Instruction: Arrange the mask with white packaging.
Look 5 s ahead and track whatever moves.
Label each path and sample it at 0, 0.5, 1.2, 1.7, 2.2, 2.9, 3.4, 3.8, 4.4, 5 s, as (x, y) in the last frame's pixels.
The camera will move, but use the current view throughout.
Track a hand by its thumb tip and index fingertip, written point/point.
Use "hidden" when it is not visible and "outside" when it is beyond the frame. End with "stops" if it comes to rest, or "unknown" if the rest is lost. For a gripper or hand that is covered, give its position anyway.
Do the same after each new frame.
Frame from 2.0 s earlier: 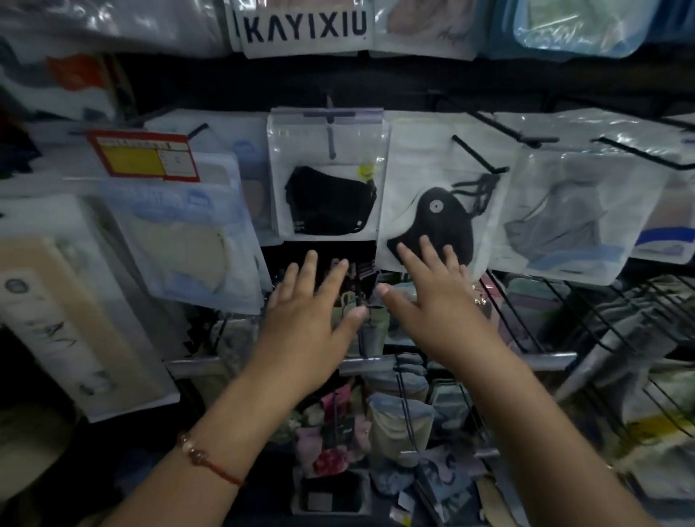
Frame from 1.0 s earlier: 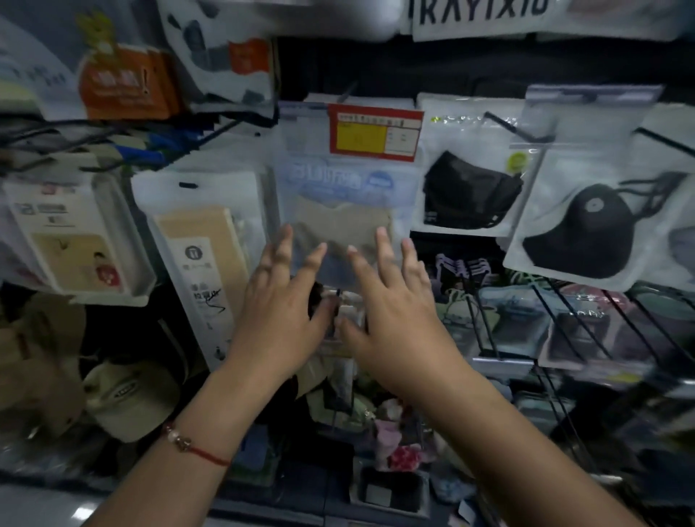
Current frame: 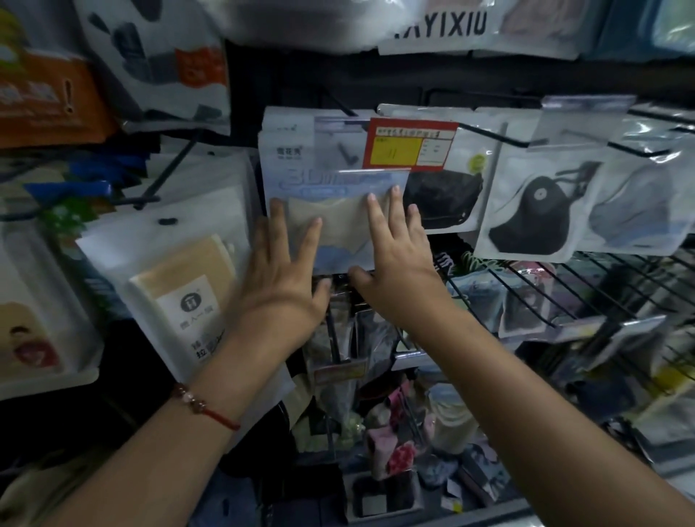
beige masks in pale blue packaging: (331, 196) (328, 190) (328, 186) (330, 187) (327, 188) (324, 185) (324, 182) (325, 184) (324, 194) (324, 194)
black masks in white packaging with yellow sticker: (443, 179) (443, 179) (443, 179) (443, 179) (443, 179) (436, 175) (430, 174) (433, 176) (440, 172) (440, 172)
left hand: (330, 275)/(312, 210) (329, 257)/(315, 198) (325, 248)/(314, 192) (326, 238)/(282, 193) (353, 266)/(351, 208) (349, 249)/(353, 197) (350, 230)/(350, 178) (354, 246)/(348, 195) (436, 254)/(416, 210) (527, 240)/(525, 188)
right hand: (352, 264)/(373, 190) (350, 248)/(368, 181) (352, 233)/(363, 177) (348, 229)/(378, 181) (376, 254)/(394, 201) (399, 196)/(463, 165) (389, 186)/(448, 152) (402, 207)/(449, 164) (466, 232)/(488, 194) (558, 231)/(581, 185)

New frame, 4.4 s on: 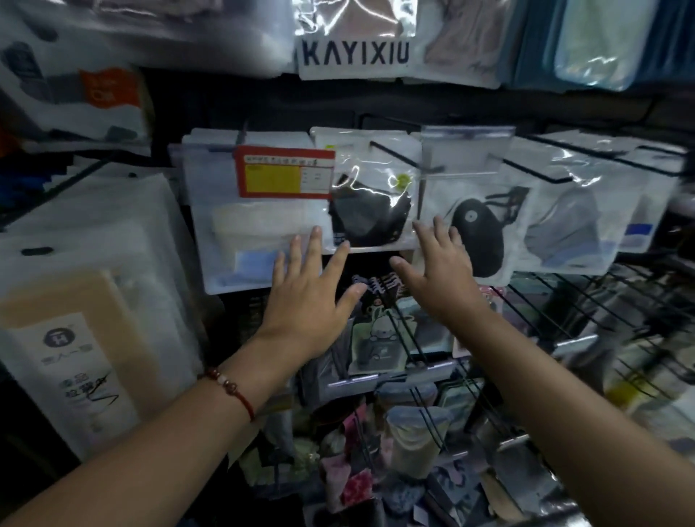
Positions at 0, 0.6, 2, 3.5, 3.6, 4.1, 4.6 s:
gray masks in white packaging: (572, 212) (572, 212) (572, 212) (560, 209) (555, 208) (549, 208) (549, 207)
left hand: (359, 278)/(343, 233) (461, 261)/(455, 211) (467, 214)/(431, 180) (556, 275)/(550, 230) (574, 269)/(569, 224) (569, 238)/(567, 191) (573, 225)/(560, 186)
right hand: (394, 255)/(418, 216) (488, 253)/(509, 208) (495, 210)/(509, 184) (587, 257)/(613, 217) (600, 244)/(630, 207) (595, 211)/(625, 169) (596, 214)/(617, 185)

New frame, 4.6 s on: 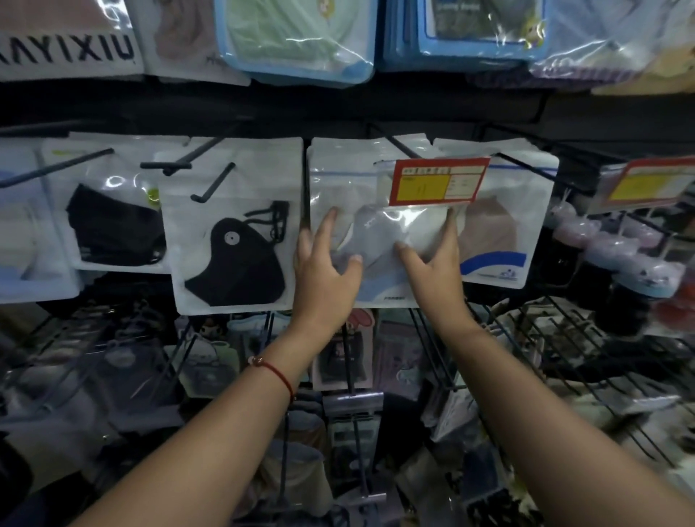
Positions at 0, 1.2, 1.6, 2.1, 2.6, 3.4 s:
gray masks in white packaging: (378, 226) (380, 225) (375, 224) (376, 226) (378, 225) (362, 222)
left hand: (357, 251)/(335, 203) (385, 291)/(397, 241) (395, 291)/(416, 239) (422, 284)/(420, 232) (418, 285)/(418, 234) (398, 276)/(407, 230)
right hand: (397, 239)/(443, 203) (428, 226)/(457, 203) (471, 242)/(528, 223) (455, 238)/(523, 212) (459, 238)/(507, 207) (449, 251)/(515, 214)

